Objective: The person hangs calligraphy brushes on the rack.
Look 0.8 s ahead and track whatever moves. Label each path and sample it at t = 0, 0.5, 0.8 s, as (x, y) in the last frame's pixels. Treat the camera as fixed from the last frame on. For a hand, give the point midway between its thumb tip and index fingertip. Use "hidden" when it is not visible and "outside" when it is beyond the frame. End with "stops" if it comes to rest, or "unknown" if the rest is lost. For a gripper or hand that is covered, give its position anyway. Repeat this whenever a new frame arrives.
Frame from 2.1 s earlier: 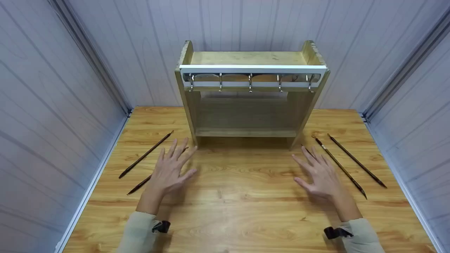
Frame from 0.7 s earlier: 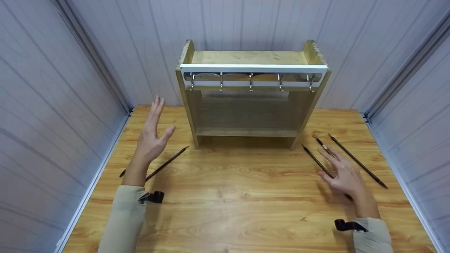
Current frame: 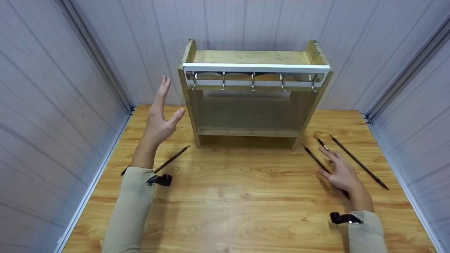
left hand: (175, 93) (179, 84) (183, 79)

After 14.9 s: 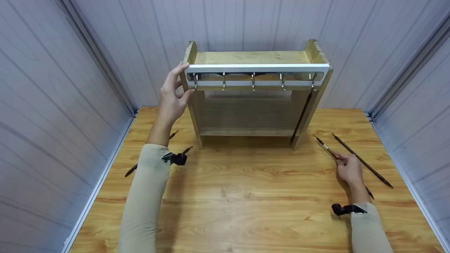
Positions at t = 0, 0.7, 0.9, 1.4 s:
brown calligraphy brush with white label: (344, 165) (345, 158) (344, 155) (342, 145)
right hand: (333, 154) (334, 147) (335, 144) (338, 140)

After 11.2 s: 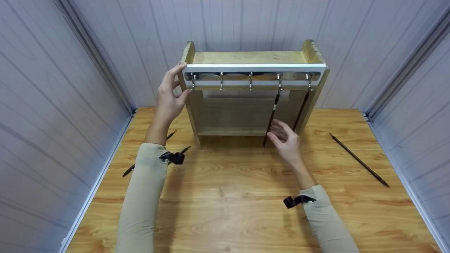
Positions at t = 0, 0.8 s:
right hand: (269, 125) (280, 135)

